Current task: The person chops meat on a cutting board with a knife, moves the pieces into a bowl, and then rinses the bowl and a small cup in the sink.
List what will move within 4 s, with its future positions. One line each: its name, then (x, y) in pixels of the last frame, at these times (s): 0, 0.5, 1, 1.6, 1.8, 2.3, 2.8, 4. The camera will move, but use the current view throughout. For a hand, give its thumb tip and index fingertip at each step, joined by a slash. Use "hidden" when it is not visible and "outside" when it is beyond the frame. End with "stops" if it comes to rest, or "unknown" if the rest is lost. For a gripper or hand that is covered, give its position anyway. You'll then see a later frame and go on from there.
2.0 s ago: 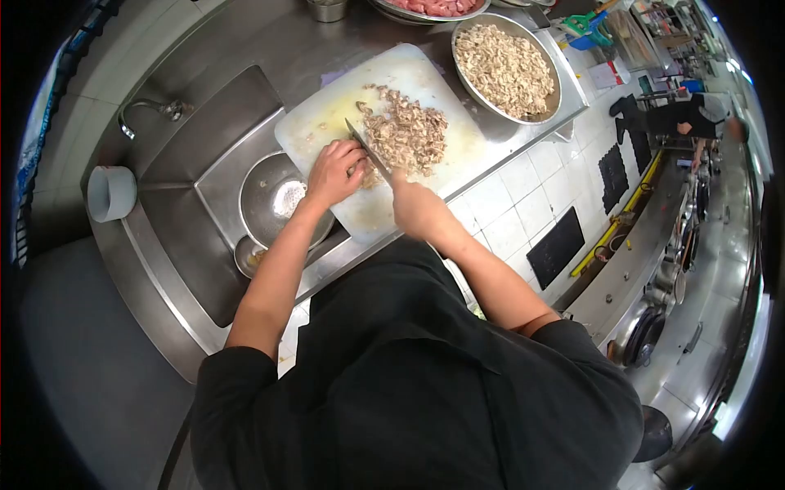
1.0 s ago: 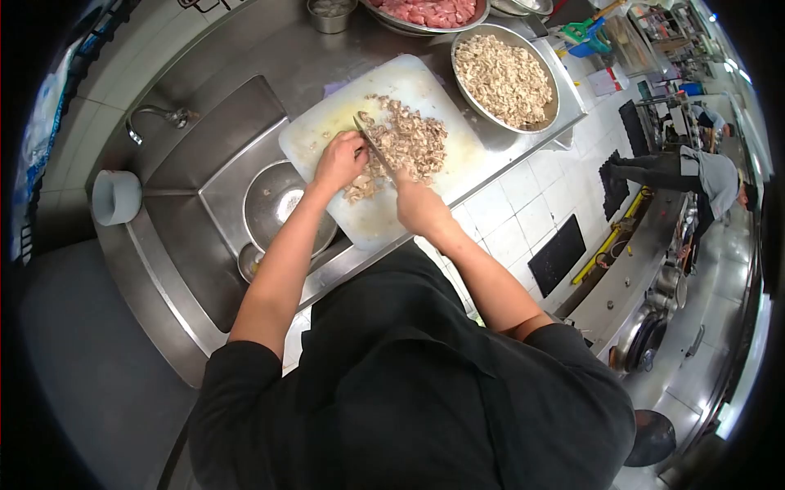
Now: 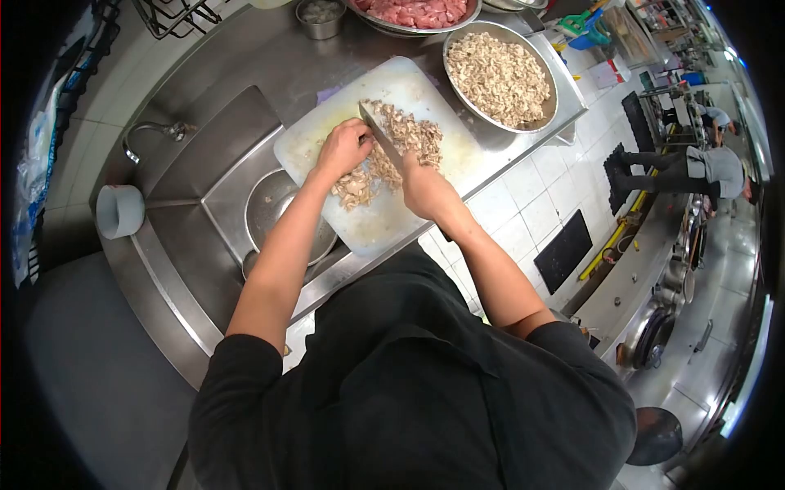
cleaver with dark handle: (388, 146) (373, 138) (372, 148) (377, 137) (364, 169) (347, 153) (369, 164) (369, 140)
left hand: (370, 143)/(369, 135) (364, 143)/(367, 138) (354, 150)/(355, 144) (337, 158)/(340, 154) (346, 166)/(348, 162) (346, 172)/(349, 167) (365, 194)/(363, 177) (369, 205)/(354, 169)
right hand: (415, 182)/(413, 171) (397, 173)/(395, 163) (406, 182)/(402, 174) (403, 173)/(403, 165) (399, 206)/(397, 195) (376, 189)/(378, 182) (397, 196)/(395, 185) (393, 179)/(397, 169)

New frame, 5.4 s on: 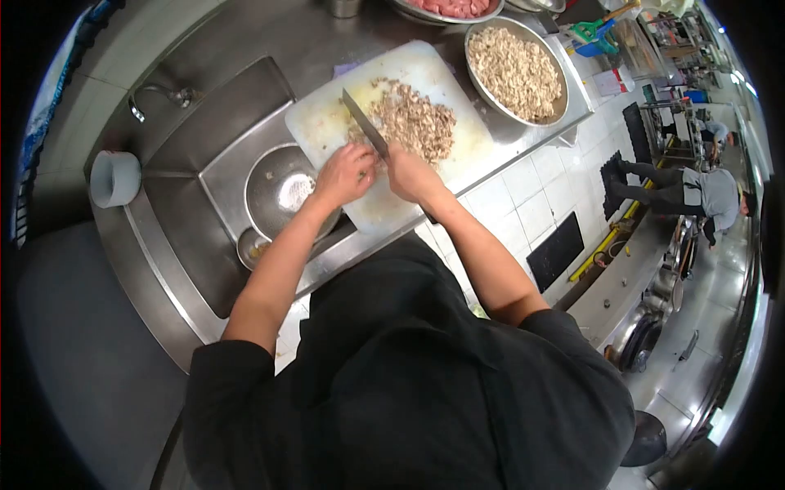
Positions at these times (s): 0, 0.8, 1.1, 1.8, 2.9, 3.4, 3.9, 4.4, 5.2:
cleaver with dark handle: (370, 131) (389, 136) (382, 144) (384, 119) (375, 125) (367, 121) (388, 119) (378, 112) (380, 139)
left hand: (371, 171)/(373, 163) (371, 169)/(371, 154) (377, 159)/(375, 151) (357, 140)/(363, 137) (368, 156)/(368, 150) (373, 155)/(373, 151) (365, 137)/(364, 131) (371, 136)/(373, 132) (357, 152)/(358, 146)
right hand: (394, 167)/(396, 157) (410, 169)/(411, 158) (407, 183)/(407, 171) (408, 158)/(411, 148) (398, 159)/(397, 152) (397, 157)/(394, 147) (411, 155)/(413, 146) (405, 144)/(403, 135) (409, 176)/(408, 163)

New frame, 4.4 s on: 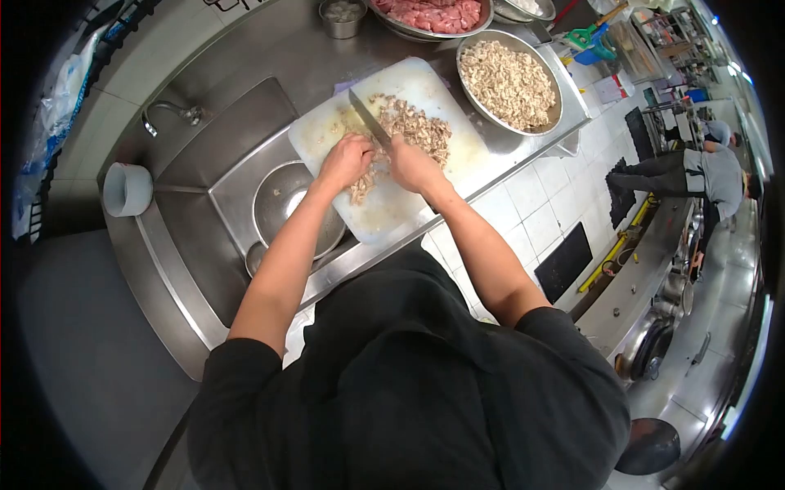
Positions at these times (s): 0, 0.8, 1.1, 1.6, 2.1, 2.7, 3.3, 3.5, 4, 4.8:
cleaver with dark handle: (375, 129) (378, 154) (352, 152) (359, 165) (374, 152) (378, 170) (370, 155) (366, 156) (371, 167) (367, 174)
left hand: (370, 152)/(372, 148) (356, 167)/(357, 162) (357, 178)/(358, 173) (353, 180)/(356, 175) (374, 193)/(352, 170) (378, 193)/(377, 182) (372, 197)/(379, 189) (373, 195)/(377, 188) (370, 195)/(374, 187) (364, 197)/(368, 189)
right hand: (402, 158)/(400, 149) (406, 188)/(405, 176) (380, 190)/(377, 177) (381, 199)/(383, 183) (391, 180)/(398, 172) (411, 205)/(411, 195) (393, 182)/(398, 177) (392, 188)/(396, 182) (393, 201)/(394, 190) (388, 205)/(388, 194)

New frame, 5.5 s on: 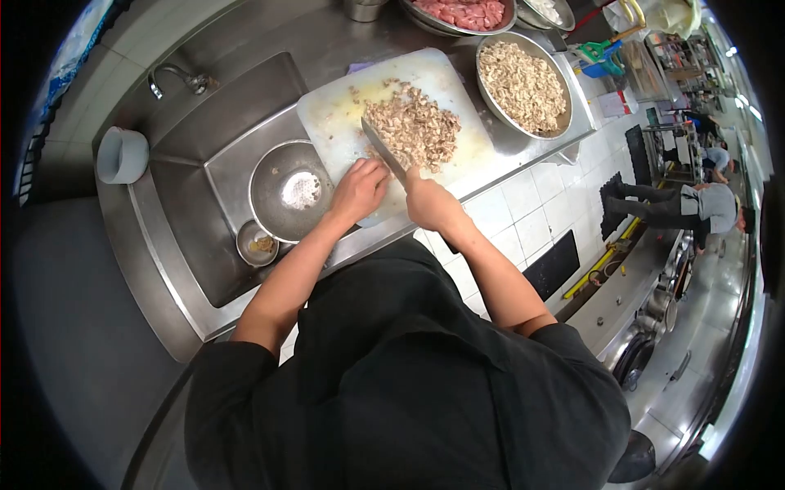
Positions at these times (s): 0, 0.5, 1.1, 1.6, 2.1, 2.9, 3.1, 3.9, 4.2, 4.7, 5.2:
cleaver with dark handle: (388, 157) (376, 141) (361, 145) (365, 157) (383, 162) (374, 170) (358, 150) (355, 139) (358, 146) (368, 127) (386, 157)
left hand: (386, 184)/(385, 172) (381, 180)/(383, 174) (365, 185)/(369, 180) (364, 182)/(366, 179) (382, 180)/(381, 171) (367, 190)/(365, 179) (366, 187)/(368, 179) (358, 192)/(361, 188) (358, 194)/(361, 188) (370, 188)/(375, 181) (378, 184)/(382, 175)
right hand: (416, 194)/(416, 185) (394, 177)/(398, 171) (393, 185)/(392, 173) (386, 194)/(388, 183) (413, 196)/(412, 184) (407, 206)/(407, 197) (386, 186)/(385, 175) (377, 176)/(382, 166) (378, 175)/(385, 167) (390, 158)/(396, 152) (412, 187)/(413, 176)

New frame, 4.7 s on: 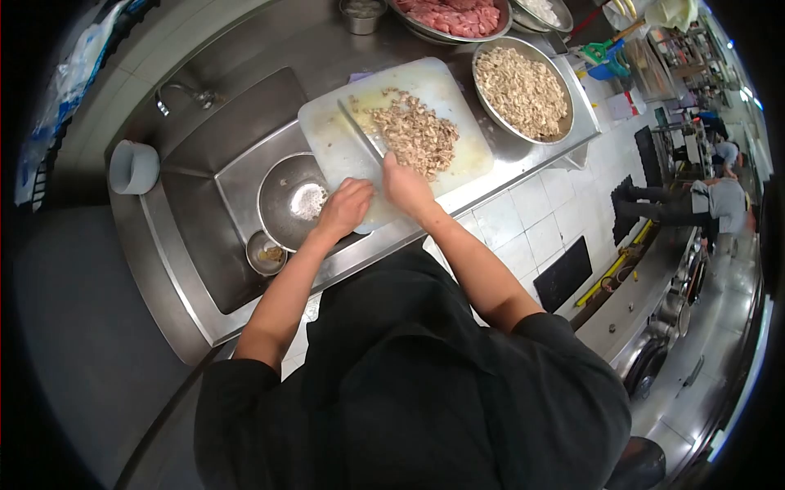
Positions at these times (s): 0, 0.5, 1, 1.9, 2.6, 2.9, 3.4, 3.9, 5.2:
cleaver with dark handle: (365, 138) (384, 168) (381, 167) (364, 150) (450, 141) (469, 151) (433, 138) (439, 137) (439, 171)
pile of chopped cooked meat: (415, 135) (415, 135) (415, 135) (415, 135) (432, 150) (448, 144) (428, 142) (427, 140) (432, 144)
left hand: (369, 198)/(374, 192) (378, 194)/(381, 185) (379, 192)/(384, 184) (373, 192)/(375, 187) (414, 95)/(410, 87) (447, 165)/(447, 157) (437, 178)/(440, 172) (435, 173)/(437, 168) (448, 150)/(438, 133)
right hand: (388, 168)/(393, 162) (410, 197)/(411, 186) (405, 202)/(408, 195) (390, 191)/(391, 178) (468, 178)/(471, 171) (489, 192)/(490, 185) (457, 175)/(455, 165) (458, 172)/(459, 162) (442, 198)/(442, 189)

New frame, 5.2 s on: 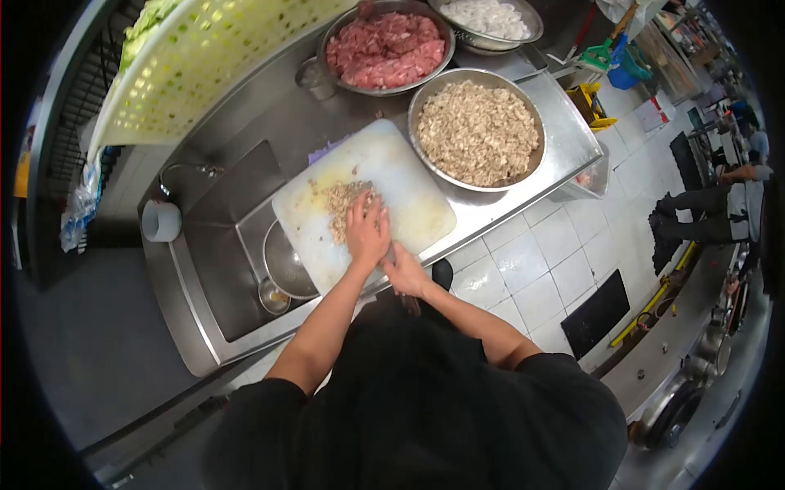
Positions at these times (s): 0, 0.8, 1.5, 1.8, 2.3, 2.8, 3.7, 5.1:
cleaver with dark handle: (381, 234) (531, 192) (405, 176) (366, 194) (429, 232) (382, 243) (510, 213) (423, 243)
pile of chopped cooked meat: (356, 213) (363, 207) (351, 228) (341, 235) (363, 233) (362, 225) (485, 134) hidden
left hand: (388, 212)/(379, 196) (504, 121)/(492, 105) (338, 189)/(322, 178) (366, 248)/(343, 209) (389, 249)/(367, 204) (382, 216)/(365, 206) (484, 115)/(468, 87) (372, 243)/(360, 227)
right hand: (381, 261)/(388, 251) (525, 221)/(523, 213) (431, 211)/(431, 198) (408, 218)/(399, 207) (442, 253)/(444, 254) (389, 261)/(394, 261) (521, 245)/(517, 245) (440, 258)/(438, 249)

